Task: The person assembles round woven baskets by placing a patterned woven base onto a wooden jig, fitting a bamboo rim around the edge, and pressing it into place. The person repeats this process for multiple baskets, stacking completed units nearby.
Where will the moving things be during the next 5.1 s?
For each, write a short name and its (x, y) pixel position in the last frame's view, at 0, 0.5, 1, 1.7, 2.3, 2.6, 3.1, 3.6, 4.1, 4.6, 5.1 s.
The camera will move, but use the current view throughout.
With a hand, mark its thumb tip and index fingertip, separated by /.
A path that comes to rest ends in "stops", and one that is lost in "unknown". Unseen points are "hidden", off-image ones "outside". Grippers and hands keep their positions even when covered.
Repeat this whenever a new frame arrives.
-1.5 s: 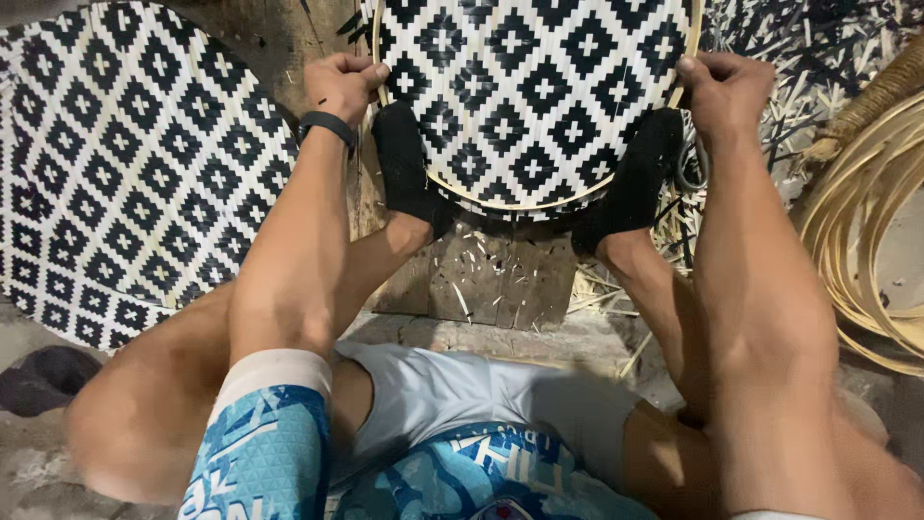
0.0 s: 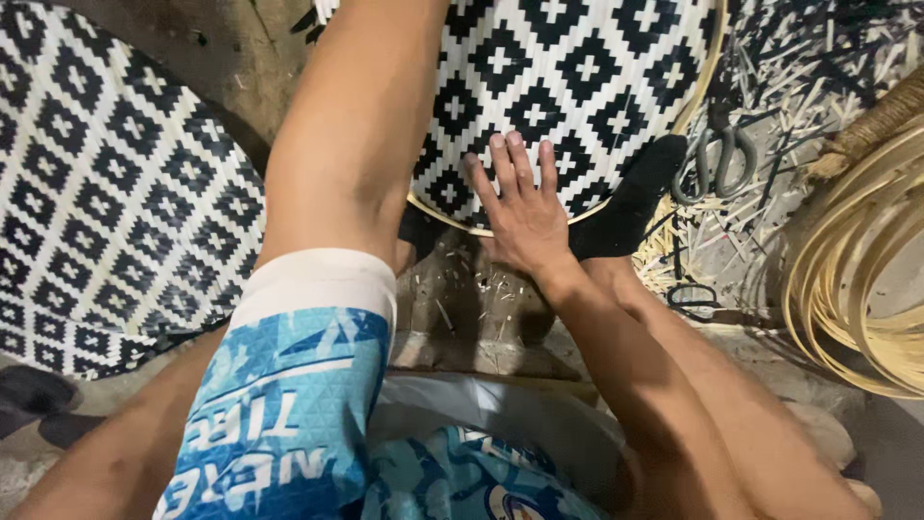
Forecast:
black and white woven round mat: (549, 79) (543, 78) (508, 104) (524, 118) (518, 145) (513, 145) (528, 151) (532, 149) (538, 137) (538, 137) (541, 74)
thin bamboo rim hoop: (552, 65) (547, 70) (511, 100) (524, 123) (528, 145) (534, 146) (542, 153) (551, 147) (538, 140) (538, 140) (541, 74)
right hand: (480, 225)/(475, 154) (462, 234)/(469, 168) outside (679, 28)/(650, 81) outside outside outside (395, 16)/outside (720, 266)/(767, 223) (731, 257)/(737, 237) (796, 104)/(732, 99)

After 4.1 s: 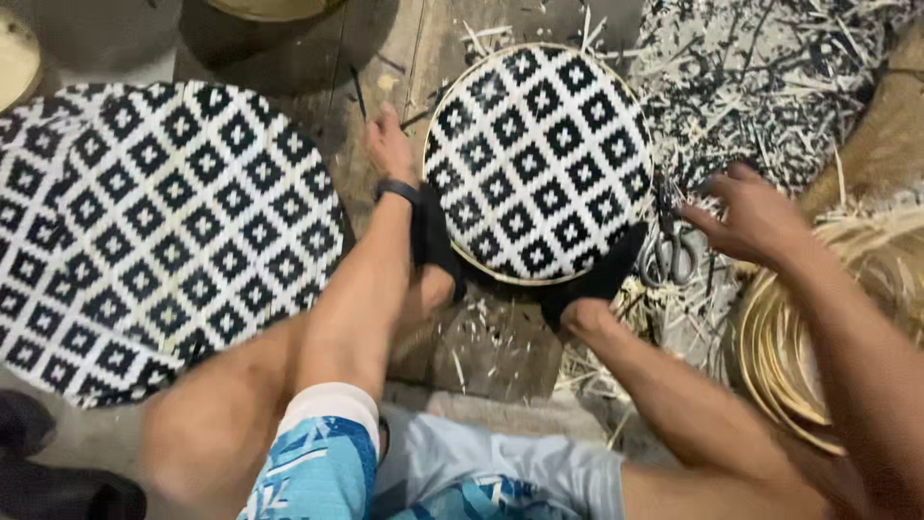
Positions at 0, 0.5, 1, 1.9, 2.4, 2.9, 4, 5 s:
black and white woven round mat: (539, 163) (539, 163) (544, 120) hidden hidden hidden hidden hidden
thin bamboo rim hoop: (539, 165) (539, 165) (544, 120) hidden hidden hidden hidden hidden
round wooden jig: hidden hidden hidden (531, 187) (544, 186) (531, 190) (526, 179) (526, 165)
grey-handled scissors: (666, 235) (666, 235) (666, 235) (666, 235) (666, 235) (666, 235) (626, 220) (632, 233)
left hand: (388, 106)/(393, 122) (408, 118)/(399, 138) (398, 95)/(413, 99) (441, 137)/(424, 129) (515, 205)/(464, 159) (510, 214)/(468, 167) (514, 171)/(536, 119) (503, 173)/(480, 132)
right hand: (675, 212)/(699, 192) (682, 216)/(685, 216) (701, 132)/(664, 136) (633, 195)/(649, 192) (563, 190)/(597, 130) (637, 198)/(652, 193) (631, 227)/(643, 235) (632, 240)/(641, 245)

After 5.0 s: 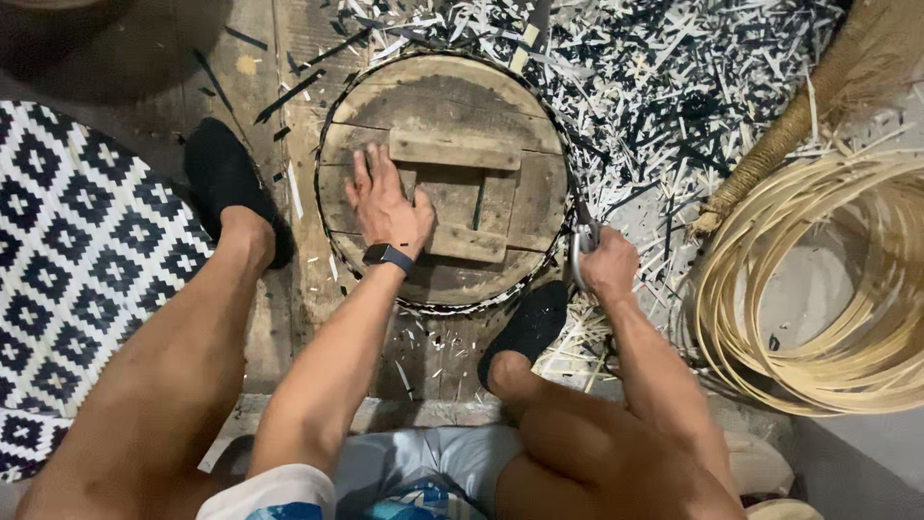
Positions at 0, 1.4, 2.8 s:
grey-handled scissors: (583, 228) (584, 190) (562, 150)
left hand: (420, 194)/(382, 147) (421, 181)/(403, 123) (417, 216)/(349, 175)
right hand: (583, 239)/(594, 241) (591, 202)/(606, 197) (575, 169)/(590, 154)

